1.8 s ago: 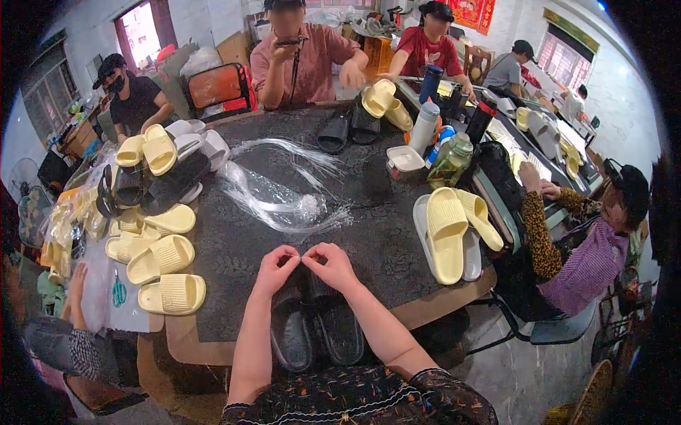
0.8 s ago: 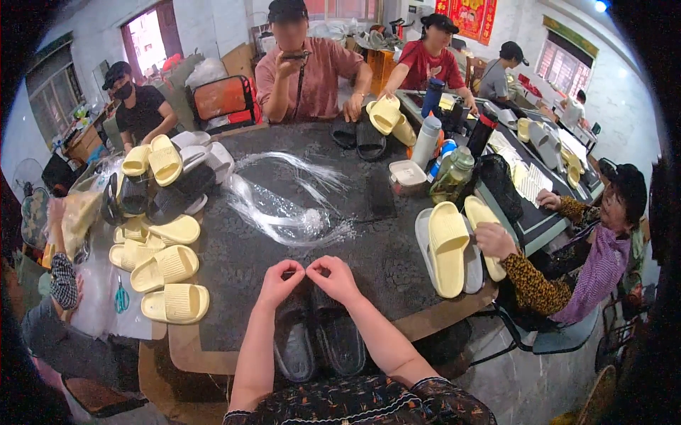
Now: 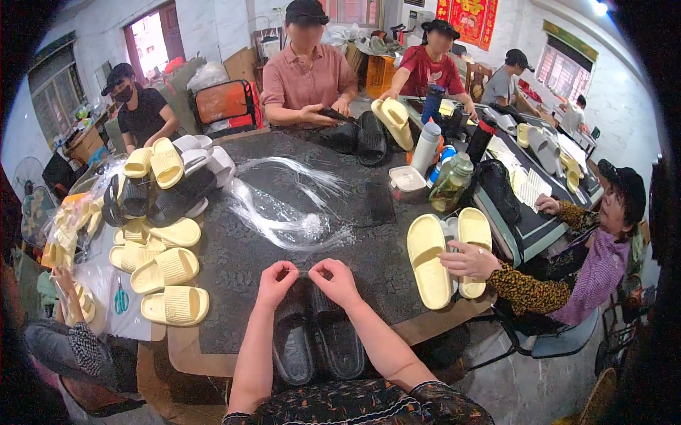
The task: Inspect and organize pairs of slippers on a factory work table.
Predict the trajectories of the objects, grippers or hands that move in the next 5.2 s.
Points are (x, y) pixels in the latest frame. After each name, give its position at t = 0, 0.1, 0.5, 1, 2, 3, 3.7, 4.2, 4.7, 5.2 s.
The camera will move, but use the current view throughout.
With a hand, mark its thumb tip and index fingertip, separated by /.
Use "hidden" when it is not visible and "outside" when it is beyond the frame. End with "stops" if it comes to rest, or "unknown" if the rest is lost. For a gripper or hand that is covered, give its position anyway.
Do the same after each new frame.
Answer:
pair of black slippers: (316, 334) (316, 334) (316, 334) (316, 334) (320, 325) (411, 267) (447, 250) stops
pair of yellow slippers: (170, 288) (170, 288) (170, 288) (170, 288) (170, 288) (284, 333) (321, 332) stops
left hand: (298, 273)/(295, 272) (302, 277)/(300, 275) (300, 275)/(298, 274) (294, 270)/(293, 270) (224, 283)/(212, 265) (276, 334)/(266, 328) (287, 344)/(282, 326) (312, 286)/(310, 270) (309, 280)/(308, 274) (308, 282)/(307, 274)
right hand: (312, 273)/(316, 271) (308, 277)/(312, 274) (313, 274)/(316, 273) (313, 271)/(317, 269) (318, 325)/(338, 320) (413, 286)/(426, 285) (440, 259)/(458, 244) (324, 284)/(328, 275) (321, 274)/(324, 273) (316, 278)/(318, 276)

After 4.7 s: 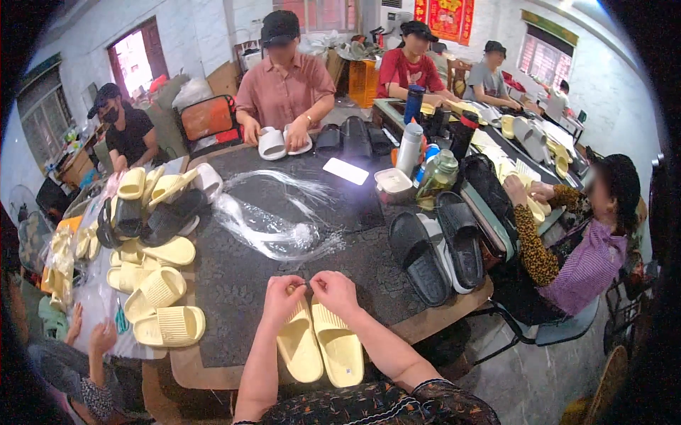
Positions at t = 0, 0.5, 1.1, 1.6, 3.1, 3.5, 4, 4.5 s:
left hand: (303, 289)/(301, 283) (302, 291)/(300, 284) (300, 290)/(297, 285) (301, 287)/(299, 285) (304, 287)/(300, 285) (301, 283)/(297, 281) (301, 277)/(298, 275) (290, 281)/(288, 282)
right hand: (314, 283)/(317, 281) (310, 287)/(311, 285) (312, 288)/(315, 286) (311, 284)/(313, 282) (314, 284)/(316, 284) (321, 278)/(322, 276) (323, 271)/(323, 268) (324, 346)/(329, 337)

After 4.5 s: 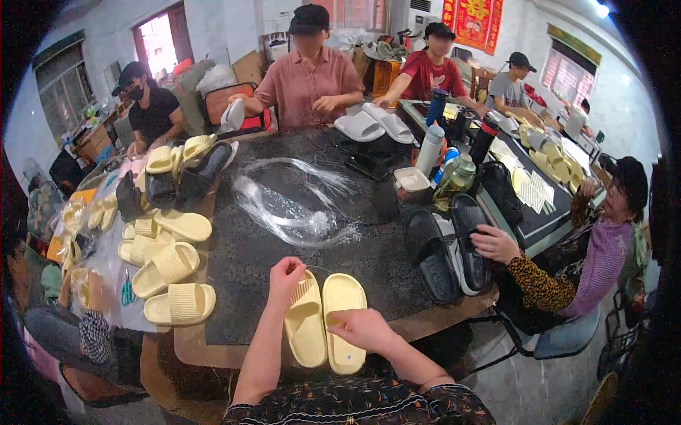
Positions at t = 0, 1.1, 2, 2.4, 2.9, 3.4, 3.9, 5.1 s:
pair of yellow slippers: (325, 319) (324, 310) (324, 307) (321, 309) (319, 308) (421, 273) (463, 240) (465, 243)
pair of yellow slippers: (173, 288) (173, 288) (173, 288) (172, 289) (203, 301) (271, 318) (311, 311) (320, 322)
left hand: (303, 266)/(302, 266) (289, 266)/(289, 265) (246, 291)/(234, 275) (166, 311)/(150, 293) (197, 297)/(191, 300) (253, 317)/(255, 319) (300, 340)/(298, 318) (303, 268)/(302, 269)
right hand: (331, 332)/(336, 324) (315, 313)/(335, 309) (319, 305)/(337, 303) (316, 309)/(334, 308) (318, 310)/(332, 309) (421, 271)/(432, 274) (464, 248)/(480, 237) (331, 286)/(338, 272)

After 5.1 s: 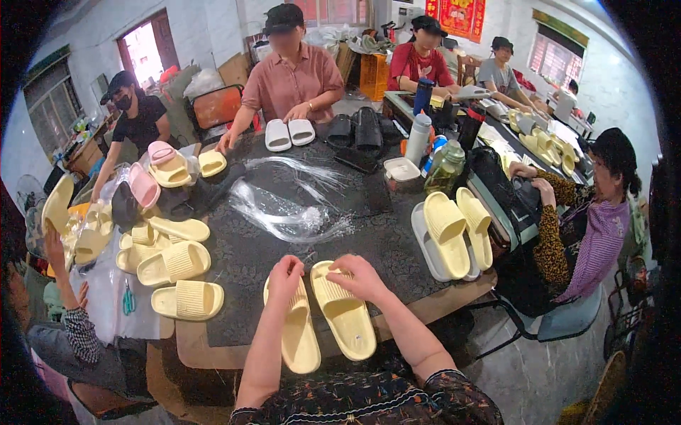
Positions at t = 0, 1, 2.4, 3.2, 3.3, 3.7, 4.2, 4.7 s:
right hand: (329, 280)/(335, 266) (315, 262)/(315, 260) (317, 260)/(318, 260) (319, 258)/(320, 258) (319, 260)/(320, 259) (312, 265)/(314, 264) (319, 260)/(321, 259) (312, 269)/(315, 268)

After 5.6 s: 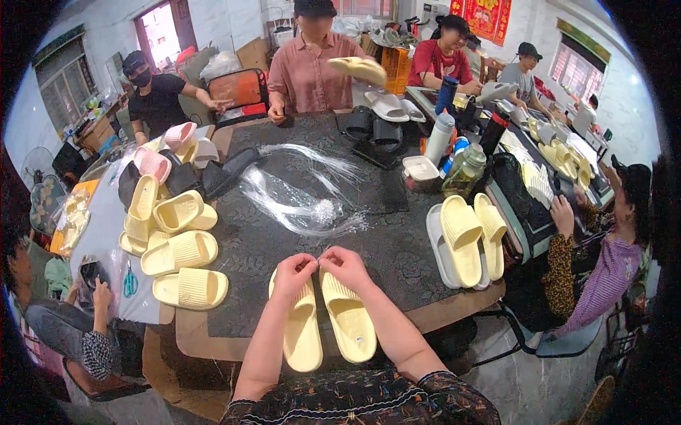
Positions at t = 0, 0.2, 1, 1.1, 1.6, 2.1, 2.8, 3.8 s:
right hand: (322, 260)/(324, 260) (326, 256)/(328, 256) (333, 253)/(331, 251) (334, 251)/(333, 249) (332, 255)/(331, 254) (333, 251)/(335, 251) (325, 253)/(326, 252) (324, 257)/(325, 257)

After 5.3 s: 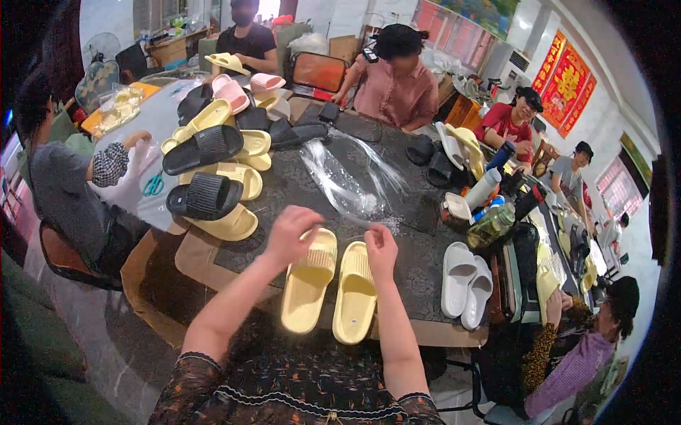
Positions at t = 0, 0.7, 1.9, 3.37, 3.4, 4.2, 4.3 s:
pair of yellow slippers: (332, 287) (333, 283) (476, 280) (486, 281) stops
pair of black slippers: (204, 173) (211, 172) (323, 261) (326, 268) (330, 266) (318, 267) (320, 266)
left hand: (316, 227)/(318, 220) (205, 171)/(206, 152) (317, 270)/(314, 241) (322, 272)/(319, 258) (323, 271)/(321, 257) (311, 271)/(310, 259) (313, 270)/(312, 257)
right hand: (368, 233)/(371, 229) (330, 287)/(348, 283) (483, 275)/(487, 283) (555, 404)/(577, 375) (558, 401)/(580, 372) unknown

